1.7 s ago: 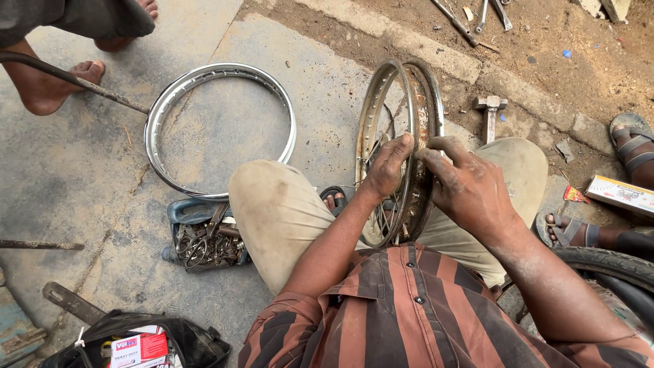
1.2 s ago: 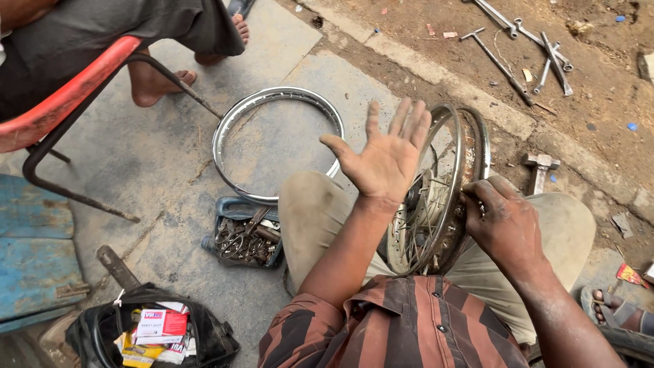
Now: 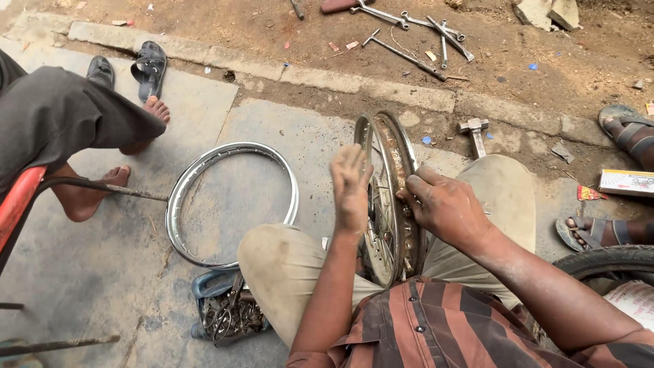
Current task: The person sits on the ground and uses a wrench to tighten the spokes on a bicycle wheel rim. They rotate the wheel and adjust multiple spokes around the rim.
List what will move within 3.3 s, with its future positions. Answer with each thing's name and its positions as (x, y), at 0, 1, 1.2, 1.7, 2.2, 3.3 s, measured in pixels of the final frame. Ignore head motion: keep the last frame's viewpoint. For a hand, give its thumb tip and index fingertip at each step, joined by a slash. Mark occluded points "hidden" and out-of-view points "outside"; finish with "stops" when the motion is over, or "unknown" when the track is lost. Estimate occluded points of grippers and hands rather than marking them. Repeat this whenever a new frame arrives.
rusty spoked wheel rim: (388, 199) (382, 197) (381, 194) (388, 188) (387, 184) (380, 186)
left hand: (330, 169)/(347, 142) (399, 173)/(417, 167) (401, 171)/(414, 166) (392, 172)/(408, 166) (381, 161)/(387, 183) (390, 186)/(394, 195)
right hand: (400, 192)/(412, 189) (405, 204)/(409, 193) (411, 199)/(413, 193) (436, 165)/(439, 162) (399, 207)/(412, 197) (480, 238)/(473, 262)

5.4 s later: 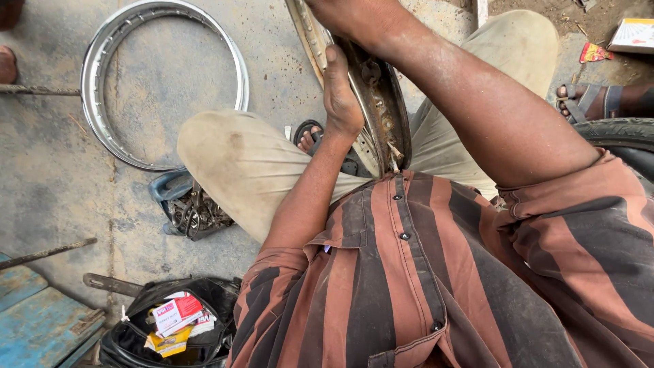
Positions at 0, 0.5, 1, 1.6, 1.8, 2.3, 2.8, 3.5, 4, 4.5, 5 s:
rusty spoked wheel rim: (353, 82) (344, 65) (351, 70) (346, 69) (348, 53) (347, 64) (350, 70) (349, 85) (345, 76) (340, 74) (348, 65)
flat double open-ended wrench: hidden (346, 106) (394, 128) (376, 23) (340, 100) (316, 103) (365, 133) (444, 84) (433, 20) (377, 7) (417, 84)
left hand: (333, 65)/(358, 43) (348, 68)/(361, 72) (345, 47)/(373, 63) (345, 47)/(374, 65) (339, 31)/(363, 63) (355, 36)/(368, 78) (356, 46)/(373, 77) (359, 51)/(381, 82) (358, 50)/(378, 83) (343, 49)/(369, 76) (346, 41)/(375, 75)

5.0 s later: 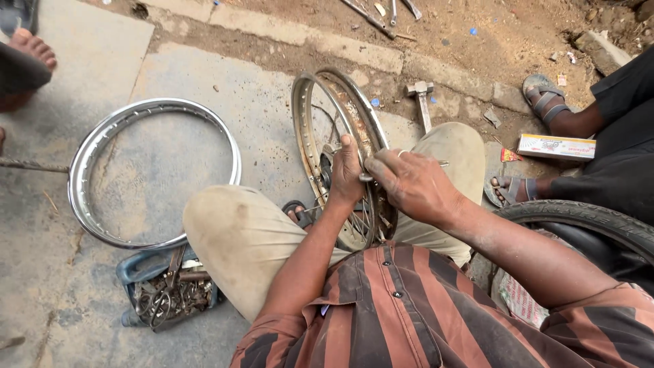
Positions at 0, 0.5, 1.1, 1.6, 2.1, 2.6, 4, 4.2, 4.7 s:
rusty spoked wheel rim: (342, 158) (346, 165) (342, 148) (367, 180) (359, 175) (340, 159) (355, 154) (348, 159) (345, 155)
flat double open-ended wrench: (399, 172) (401, 170) (467, 200) (412, 151) (382, 158) (377, 158) (650, 203) (570, 103) (463, 125)
left hand: (343, 141)/(362, 167) (339, 138)/(358, 159) (322, 129)/(338, 116) (365, 164)/(350, 155) (347, 178)/(353, 161) (331, 150)/(327, 153) (343, 171)/(340, 165) (340, 172)/(332, 169) (347, 173)/(331, 161)
right hand: (386, 182)/(375, 164) (384, 182)/(373, 165) (484, 250)/(420, 196) (400, 157)/(390, 148) (383, 162)/(371, 143) (378, 164)/(358, 156) (571, 175)/outside (527, 100)/(580, 82) (447, 130)/(459, 109)

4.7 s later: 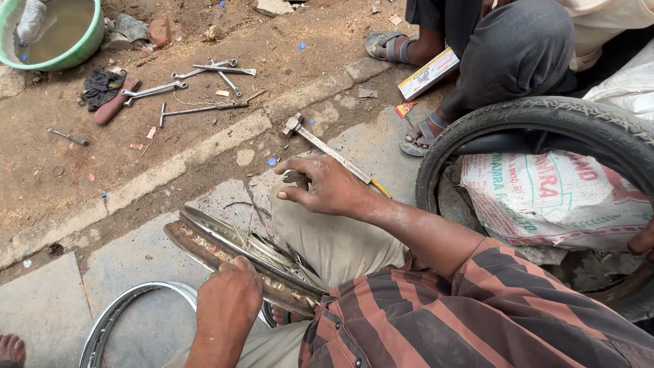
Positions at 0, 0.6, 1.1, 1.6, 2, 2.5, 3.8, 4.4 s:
rusty spoked wheel rim: (245, 262) (263, 239) (281, 250) (279, 239) (282, 252) (270, 240) (281, 242) (262, 243)
flat double open-ended wrench: (293, 178) (268, 241) (282, 225) (277, 230) (279, 236) (275, 232) (275, 220) (283, 234)
left hand: (258, 274)/(239, 276) (268, 243)/(250, 230) (212, 229)/(204, 225) (332, 253)/(327, 235) (272, 279)/(268, 259) (357, 277)/(326, 314) unknown
right hand: (283, 194)/(281, 169) (265, 252)/(266, 231) (281, 249)/(267, 230) (276, 253)/(263, 232) (275, 252)/(265, 236) (273, 259)/(262, 237) (282, 243)/(256, 232) (277, 256)/(263, 243)

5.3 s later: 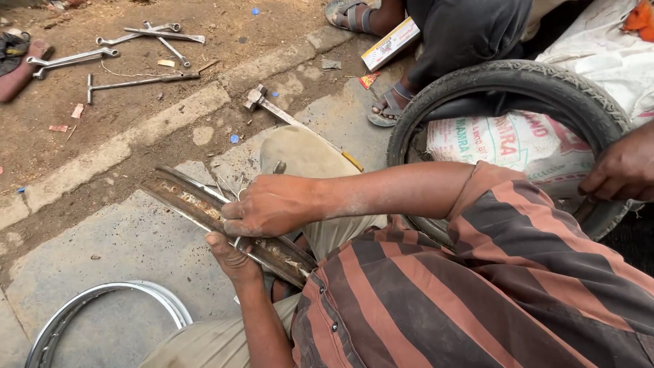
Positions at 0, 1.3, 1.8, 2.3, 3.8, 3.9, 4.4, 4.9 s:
rusty spoked wheel rim: (233, 227) (232, 251) (232, 245) (230, 245) (231, 233) (227, 230) (232, 236) (227, 238)
flat double open-ended wrench: (257, 206) (266, 217) (257, 210) (258, 211) (255, 219) (254, 212) (250, 224) (251, 221)
left hand: (210, 245)/(237, 216) (216, 241)/(249, 230) (213, 243)/(249, 222) (211, 244)/(246, 222) (194, 244)/(223, 216) (189, 245)/(220, 215) (189, 246)/(219, 217) (194, 247)/(221, 222)
right hand: (248, 236)/(243, 226) (259, 239)/(241, 236) (253, 234)/(245, 229) (255, 235)/(242, 230) (242, 241)/(227, 238) (243, 241)/(227, 238) (235, 241)/(219, 238) (237, 245)/(225, 241)

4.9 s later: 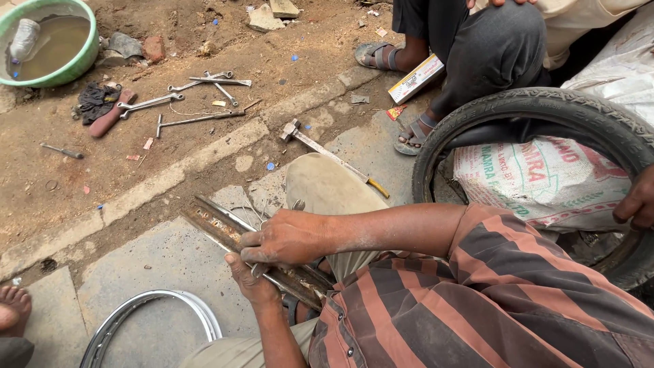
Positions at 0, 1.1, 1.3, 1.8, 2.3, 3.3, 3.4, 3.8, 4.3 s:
rusty spoked wheel rim: (255, 254) (263, 246) (257, 245) (249, 261) (233, 248) (228, 271) (227, 260) (228, 250) (247, 249)
flat double open-ended wrench: (277, 239) (285, 237) (276, 241) (334, 174) (347, 192) (263, 275) (270, 258) (258, 253) (278, 244)
left hand: (226, 260)/(252, 239) (225, 258)/(236, 235) (223, 263)/(247, 248) (253, 272)/(245, 271) (242, 271)/(239, 275) (201, 271)/(225, 265) (204, 270)/(232, 259) (207, 266)/(228, 240) (214, 259)/(248, 245)
right hand: (263, 260)/(253, 256) (267, 258)/(256, 255) (262, 262)/(253, 260) (327, 182)/(333, 171) (343, 198)/(348, 194) (248, 283)/(250, 271) (255, 273)/(252, 263) (247, 257)/(249, 245) (262, 260)/(257, 245)

